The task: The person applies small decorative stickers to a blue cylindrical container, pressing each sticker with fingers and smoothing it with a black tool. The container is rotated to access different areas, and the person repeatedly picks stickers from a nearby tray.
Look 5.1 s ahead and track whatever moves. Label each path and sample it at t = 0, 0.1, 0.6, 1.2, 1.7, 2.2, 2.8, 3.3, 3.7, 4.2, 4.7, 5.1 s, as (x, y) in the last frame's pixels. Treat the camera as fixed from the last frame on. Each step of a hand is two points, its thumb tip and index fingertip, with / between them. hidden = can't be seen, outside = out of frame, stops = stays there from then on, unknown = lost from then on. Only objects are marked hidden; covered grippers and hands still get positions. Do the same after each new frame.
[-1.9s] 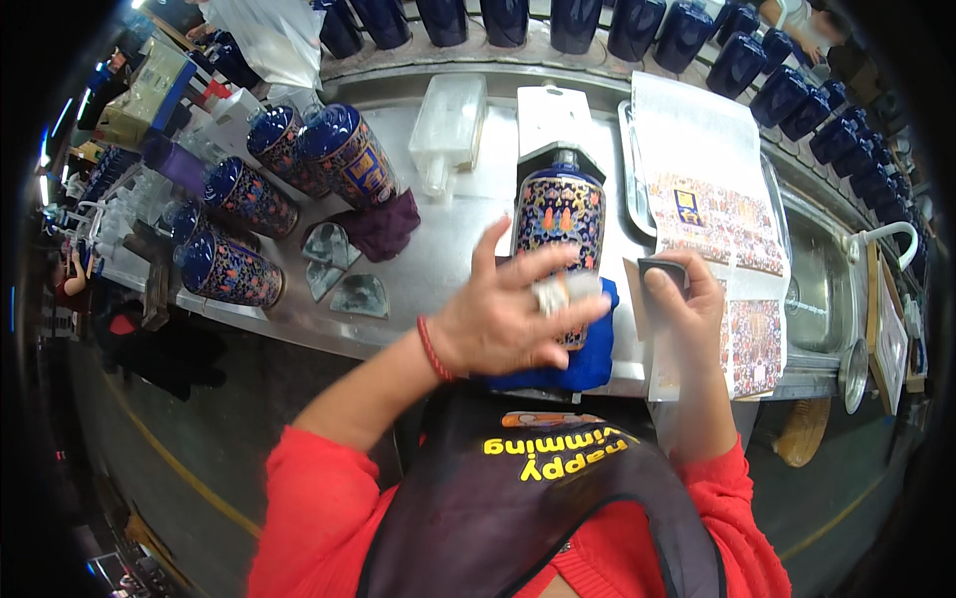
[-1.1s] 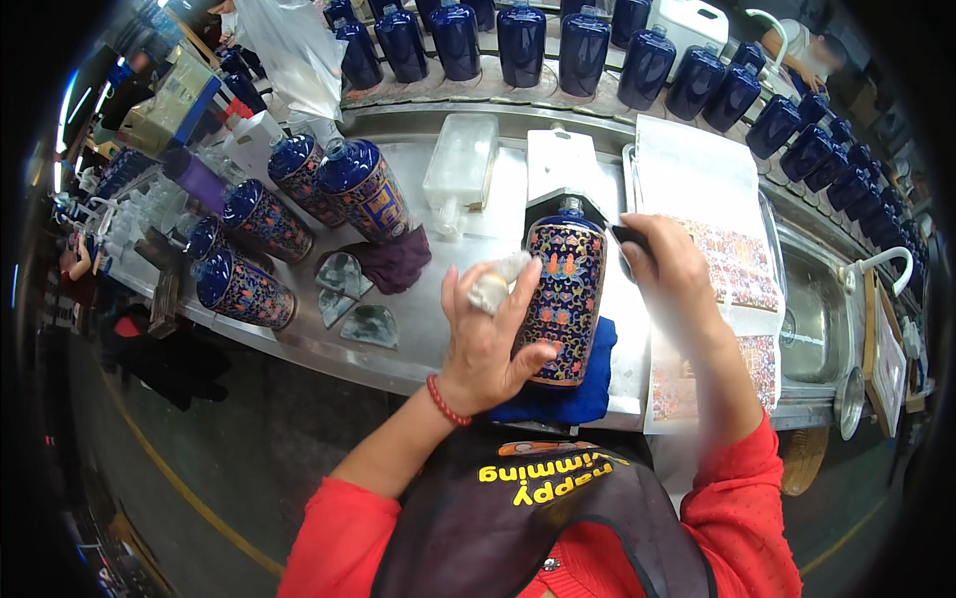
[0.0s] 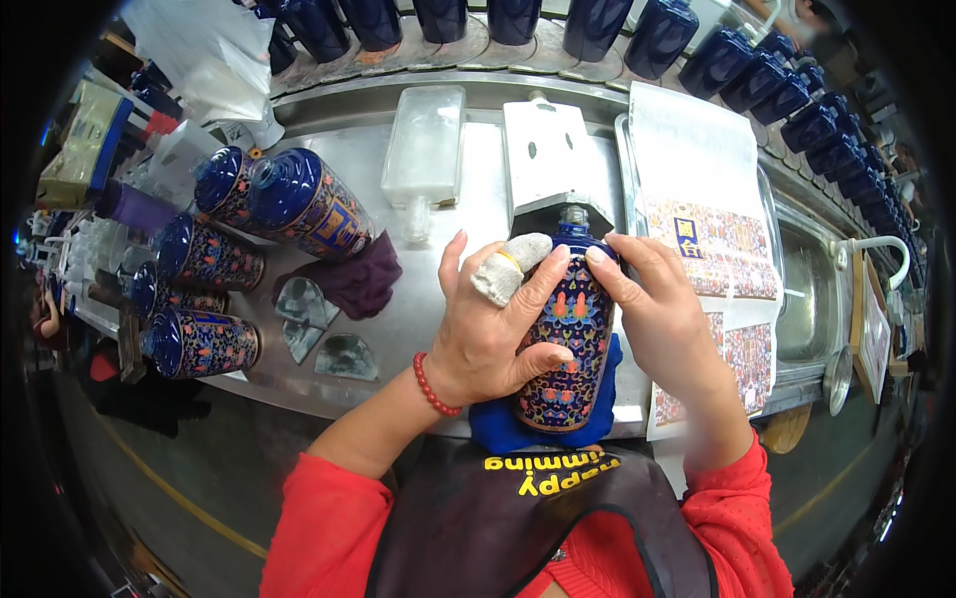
black scraper card: hidden hidden hidden hidden hidden hidden hidden (667, 280) (661, 286) (650, 274) (643, 265) (638, 239)
right hand: (627, 297)/(590, 253) (627, 300)/(591, 256) (625, 301)/(593, 259) (628, 302)/(591, 262) (628, 309)/(592, 270) (628, 310)/(593, 269) (627, 311)/(593, 270) (655, 289)/(666, 249) (650, 284)/(659, 256) (641, 267)/(652, 241) (638, 260)/(645, 234) (620, 228)/(618, 203)

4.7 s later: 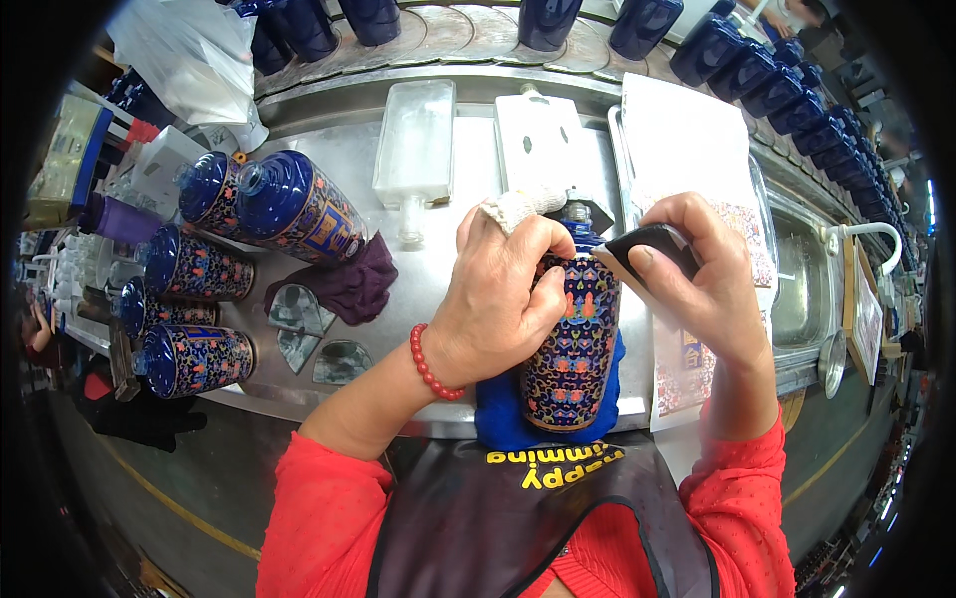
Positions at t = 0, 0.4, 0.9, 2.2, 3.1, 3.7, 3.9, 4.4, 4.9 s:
black scraper card: (647, 262) (642, 235) (625, 202) (634, 216) (636, 217) (642, 235) (644, 234) (643, 235) (628, 258)
left hand: (549, 279)/(562, 252) (549, 275)/(560, 251) (533, 263)/(541, 239) (543, 264)/(552, 242) (546, 263)/(552, 247) (535, 270)/(548, 254) (541, 268)/(555, 248) (544, 279)/(556, 267) (528, 283)/(545, 264)
right hand: (642, 257)/(648, 230) (624, 225)/(620, 199) (582, 203)/(580, 185) (598, 206)/(596, 191) (604, 203)/(599, 185) (616, 217)/(610, 204) (616, 215)/(612, 201) (616, 217)/(611, 204) (605, 242)/(603, 224)

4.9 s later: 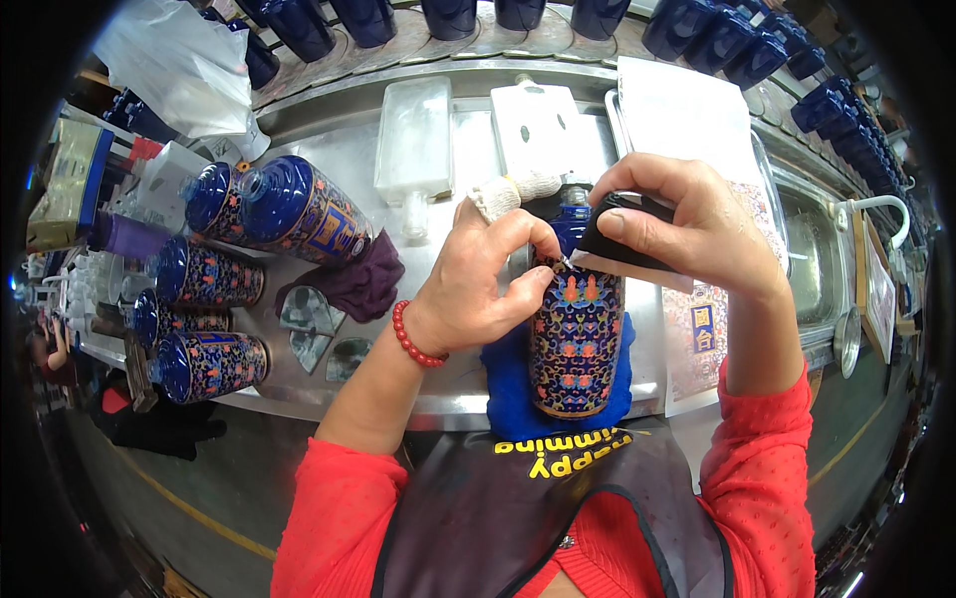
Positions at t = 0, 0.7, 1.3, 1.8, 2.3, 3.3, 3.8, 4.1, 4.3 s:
black scraper card: (629, 239) (624, 252) (624, 253) (655, 244) (664, 257) (663, 268) (674, 270) stops
left hand: (531, 270)/(546, 251) (504, 294)/(556, 272) (503, 296)/(549, 276) (510, 296)/(552, 277) (521, 285)/(524, 257) (513, 258)/(524, 251) (522, 272)/(545, 245) (523, 279)/(537, 255) (518, 286)/(543, 257)
right hand: (604, 224)/(602, 206) (607, 235)/(604, 215) (609, 235)/(605, 217) (639, 218)/(636, 198) (655, 233)/(650, 215) (663, 248)/(660, 223) (672, 250)/(670, 227) stops

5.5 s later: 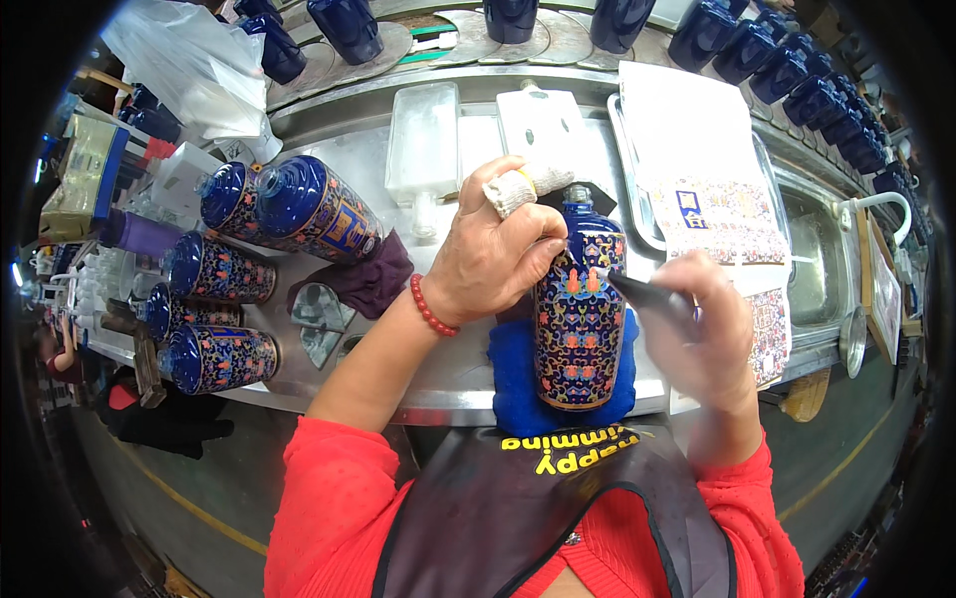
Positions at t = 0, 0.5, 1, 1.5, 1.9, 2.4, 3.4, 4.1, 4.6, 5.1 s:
black scraper card: (654, 298) (662, 279) hidden hidden hidden hidden hidden hidden hidden hidden
left hand: (555, 245)/(556, 225) (561, 316)/(566, 260) (572, 319)/(569, 257) (582, 325)/(563, 250) (591, 333)/(565, 247) (596, 334)/(566, 244) (595, 325)/(567, 234) (594, 362)/(561, 238) (590, 351)/(558, 236) (592, 338)/(558, 239)
right hand: (646, 308)/(654, 275) (657, 297)/(670, 266) (645, 284)/(618, 239) (623, 294)/(597, 245) (626, 290)/(599, 237) (627, 288)/(596, 234) (629, 284)/(594, 239) (637, 287)/(614, 223) (634, 292)/(606, 234) (630, 291)/(596, 243)

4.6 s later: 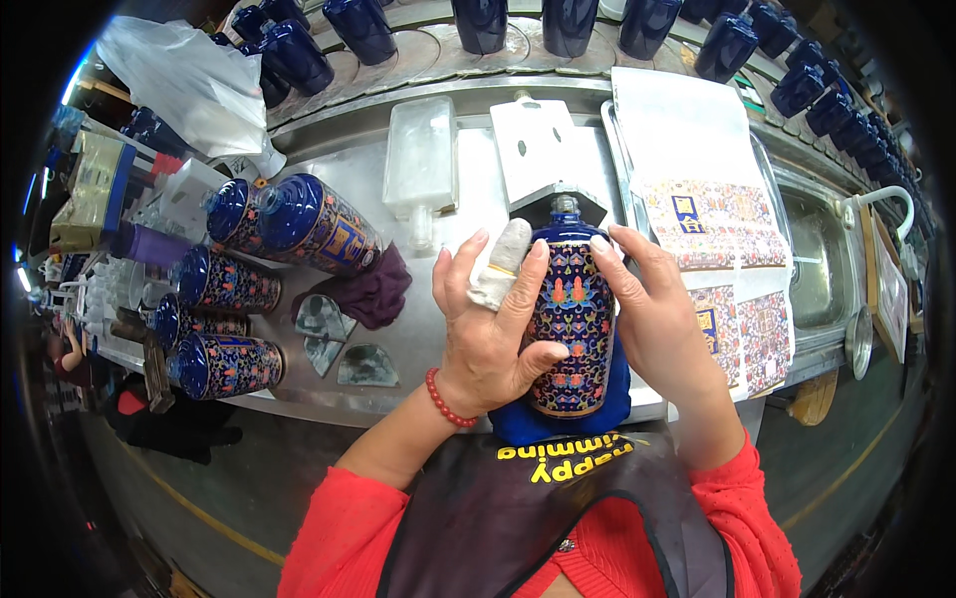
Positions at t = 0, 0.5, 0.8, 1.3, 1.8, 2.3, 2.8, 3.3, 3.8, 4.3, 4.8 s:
black scraper card: hidden hidden hidden (587, 316) (608, 279) (633, 343) (594, 382) (631, 342) stops
left hand: (578, 359)/(545, 247) (581, 346)/(547, 249) (574, 352)/(548, 247) (578, 431)/(589, 375) (573, 403)/(526, 320) (575, 416)/(552, 350) (586, 424)/(545, 326) (588, 418)/(553, 333) (574, 418)/(551, 352) (566, 427)/(562, 370) (560, 444)/(557, 386)
right hand: (626, 299)/(594, 243) (621, 299)/(584, 252) (632, 293)/(597, 245) (607, 307)/(604, 290) (584, 329)/(571, 315) (633, 347)/(634, 325) (618, 386)/(599, 385) (627, 351)/(632, 329) stops

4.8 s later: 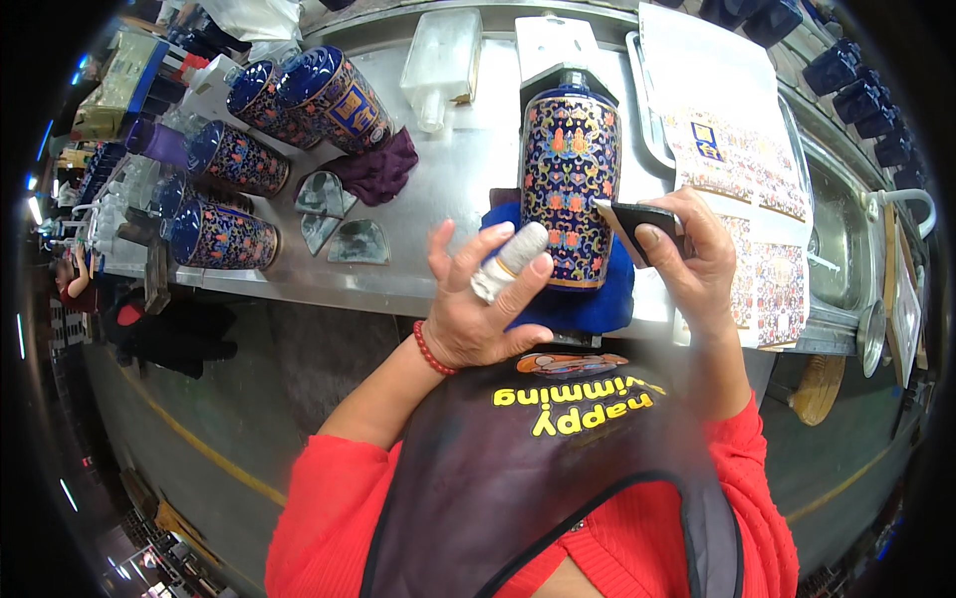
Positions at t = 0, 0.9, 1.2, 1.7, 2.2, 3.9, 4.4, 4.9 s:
black scraper card: (641, 230) (660, 223) (654, 225) (668, 220) (663, 214) hidden hidden hidden
left hand: (552, 339)/(554, 269) (569, 236)/(596, 173) (568, 354)/(600, 284) (589, 170)/(611, 117) (554, 148)/(529, 102) (582, 263)/(552, 157) (595, 264)/(554, 146) (612, 278)/(555, 146)
right hand: (636, 231)/(640, 214) (656, 226)/(662, 211) (651, 225)/(659, 210) (666, 223)/(669, 206) (658, 209)/(662, 197) (627, 209)/(595, 158) (624, 210)/(592, 159) (621, 214)/(591, 159)

